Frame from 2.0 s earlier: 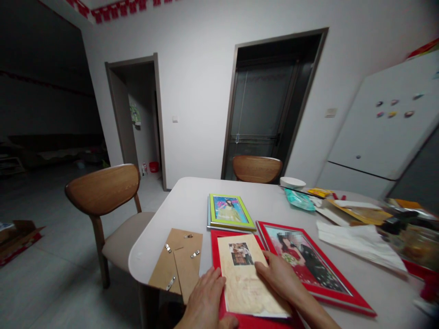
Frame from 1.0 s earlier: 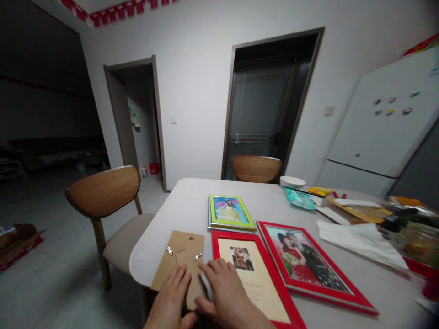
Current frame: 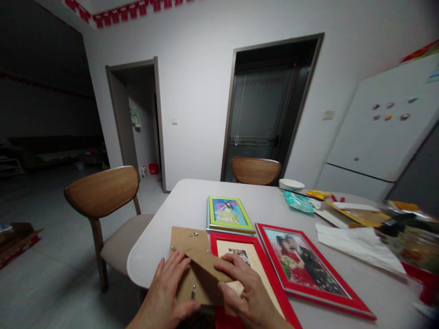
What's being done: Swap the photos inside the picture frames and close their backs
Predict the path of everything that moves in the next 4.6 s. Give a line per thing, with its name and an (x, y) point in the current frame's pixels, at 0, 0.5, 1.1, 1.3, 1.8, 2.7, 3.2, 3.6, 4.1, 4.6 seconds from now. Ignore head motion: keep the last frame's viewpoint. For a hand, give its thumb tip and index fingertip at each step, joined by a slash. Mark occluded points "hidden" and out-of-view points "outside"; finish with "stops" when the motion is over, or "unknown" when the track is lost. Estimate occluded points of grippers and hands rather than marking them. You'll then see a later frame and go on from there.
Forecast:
small red picture frame: (250, 281) (250, 281) (240, 277) (239, 275) (240, 275) (241, 278) stops
brown backing board with stand: (194, 265) (244, 275) (239, 274) stops
left hand: (190, 297)/(191, 259) (247, 316)/(242, 273) (248, 328)/(238, 284) outside/(235, 288) outside/(235, 289) outside/(236, 293) outside/(237, 292) stops
right hand: (221, 284)/(212, 268) (280, 287)/(268, 273) (268, 315)/(257, 297) (260, 283)/(252, 276) (252, 271)/(246, 271) (253, 270)/(253, 276) (244, 257)/(236, 249) (241, 256)/(232, 247) (239, 255)/(234, 253) (229, 260)/(229, 261)

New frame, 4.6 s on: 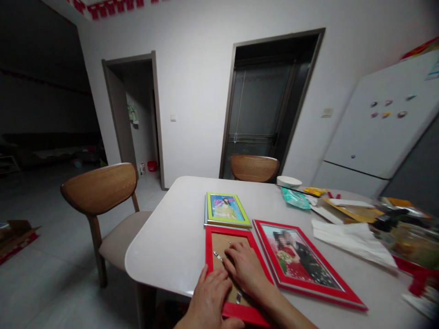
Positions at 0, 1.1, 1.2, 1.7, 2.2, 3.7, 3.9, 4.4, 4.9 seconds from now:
left hand: outside/(236, 287) (243, 328)/(235, 286) (243, 328)/(235, 287) (244, 328)/(235, 287) (242, 324)/(233, 287) outside/(232, 310) outside/(232, 312) (228, 325)/(226, 280) (211, 272)/(211, 248)
right hand: (226, 255)/(226, 257) (228, 257)/(227, 260) (228, 257)/(227, 260) (230, 257)/(228, 260) (268, 259)/(263, 256) (237, 295)/(234, 295) (243, 281)/(238, 271) (247, 281)/(240, 259) (240, 269)/(234, 259)

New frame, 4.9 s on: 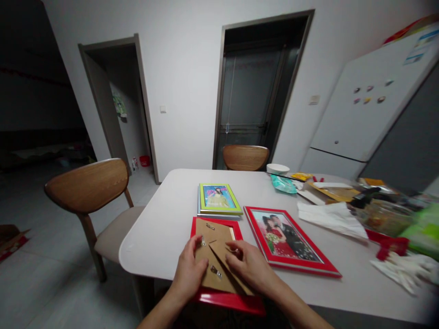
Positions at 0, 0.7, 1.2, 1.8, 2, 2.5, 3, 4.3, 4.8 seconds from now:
small red picture frame: (222, 261) (222, 261) (222, 261) (222, 261) (222, 261) (223, 254) (231, 245) (225, 254) (225, 254)
brown backing board with stand: (219, 255) (216, 253) (201, 244) (206, 246) (189, 239) (166, 246) (159, 248) stops
cream paper insert with photo: hidden hidden (222, 249) (222, 249) (222, 249) (223, 252) (231, 240) (193, 251) (182, 228)
left hand: (204, 258)/(203, 237) (200, 256)/(195, 232) (186, 244)/(182, 237) (189, 239)/(192, 243) (174, 238)/(176, 241) (162, 244)/(159, 230) (244, 272)/(246, 242) (181, 288)/(192, 257) (182, 241)/(185, 232)
right hand: (231, 253)/(226, 244) (235, 244)/(233, 248) (234, 246)/(229, 240) (226, 248)/(217, 246) (224, 267)/(220, 261) (245, 246)/(241, 229) (245, 229)/(245, 214) (212, 246)/(210, 239) (204, 240)/(199, 249)

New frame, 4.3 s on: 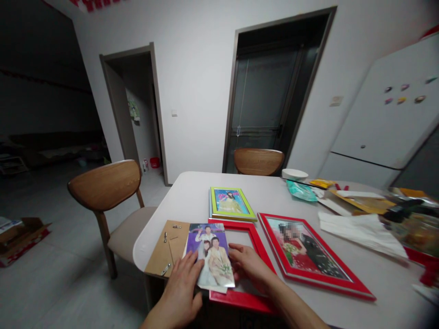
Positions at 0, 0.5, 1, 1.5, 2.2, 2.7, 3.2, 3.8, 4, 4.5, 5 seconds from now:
brown backing board with stand: (171, 249) (171, 249) (171, 249) (171, 249) (176, 251) (181, 249) (236, 231) (241, 258) (239, 255) (237, 260) (237, 258)
cream paper insert with photo: (209, 256) (200, 232) (245, 257) (244, 257) (243, 261) (244, 265) (244, 265) hidden hidden hidden hidden
left hand: (194, 293)/(205, 262) (197, 245)/(199, 236) (218, 269)/(215, 247) (228, 308)/(230, 273) (168, 285)/(172, 254) (170, 276)/(173, 258) (243, 322)/(241, 285) (232, 310)/(228, 269) (235, 316)/(235, 280) (238, 318)/(236, 294) (240, 314)/(235, 279)
right hand: (226, 253)/(222, 245) (219, 246)/(213, 255) (257, 244)/(248, 238) (254, 244)/(247, 239) (239, 247)/(237, 240) (194, 278)/(186, 257) (256, 248)/(251, 234) (261, 281)/(252, 270) (258, 279)/(248, 268) (259, 286)/(247, 276) (256, 271)/(246, 264)

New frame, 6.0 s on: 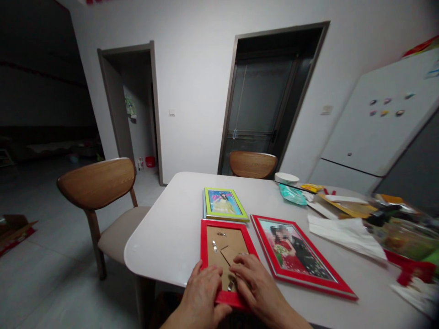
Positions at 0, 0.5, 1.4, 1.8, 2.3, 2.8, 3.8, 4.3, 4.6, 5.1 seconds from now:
small red picture frame: (231, 260) (233, 261) (231, 261) (232, 261) (231, 263) (232, 266) (230, 261) (247, 248) (246, 233) (293, 239)
brown backing board with stand: (230, 258) (230, 258) (230, 258) (230, 258) (230, 258) (230, 258) (231, 258) (253, 238) hidden hidden
left hand: (229, 313)/(226, 282) (231, 313)/(227, 280) (231, 313)/(228, 286) (229, 314)/(227, 287) (229, 316)/(227, 286) (228, 321)/(228, 286) (223, 300)/(224, 272) (237, 274)/(233, 275) (252, 260)/(236, 232) (281, 255)/(273, 236)
right hand: (239, 277)/(230, 275) (236, 296)/(228, 299) (215, 253)/(211, 257) (217, 256)/(207, 251) (225, 243)/(221, 236) (224, 243)/(221, 238) (249, 249)/(243, 234) (246, 250)/(230, 254) (269, 243)/(269, 227) (315, 232)/(308, 222)

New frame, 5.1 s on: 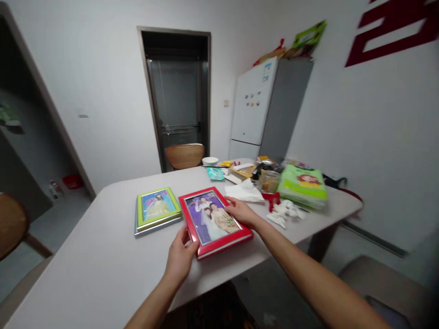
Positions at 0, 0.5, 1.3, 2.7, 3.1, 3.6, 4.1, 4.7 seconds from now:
lime green picture frame: (157, 207) (157, 207) (160, 212) (169, 275) stops
left hand: (200, 241)/(194, 224) (218, 244)/(203, 222) (160, 235)/(160, 226) (141, 301)/(134, 270) (140, 306)/(136, 273) (138, 301)/(138, 269) stops
right hand: (221, 207)/(218, 199) (230, 211)/(229, 206) (194, 238)/(188, 228) (163, 324)/(142, 317) (172, 278)/(163, 267) (182, 250)/(179, 257) (143, 278)/(145, 286) (155, 245)/(156, 246)

